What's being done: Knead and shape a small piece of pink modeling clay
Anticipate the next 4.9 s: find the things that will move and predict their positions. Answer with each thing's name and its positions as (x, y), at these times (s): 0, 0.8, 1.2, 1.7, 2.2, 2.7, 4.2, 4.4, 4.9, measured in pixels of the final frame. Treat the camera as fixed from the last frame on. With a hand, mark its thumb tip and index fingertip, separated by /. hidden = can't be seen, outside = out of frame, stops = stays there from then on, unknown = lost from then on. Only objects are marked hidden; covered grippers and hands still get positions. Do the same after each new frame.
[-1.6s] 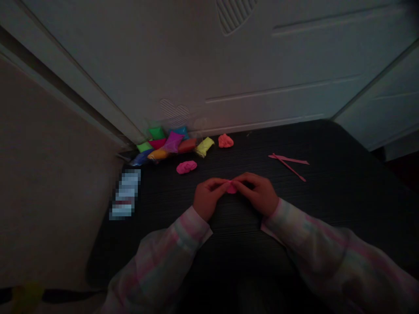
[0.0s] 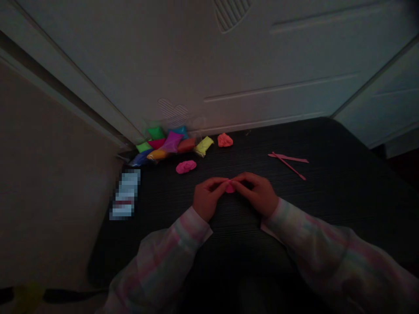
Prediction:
right hand: (233, 185)/(231, 185) (234, 180)/(231, 178) (233, 183)/(230, 180) (235, 180)/(231, 177) (234, 183)/(229, 179) (234, 181)/(229, 174) (231, 186)/(226, 182) (233, 183)/(228, 172) (230, 186)/(225, 179)

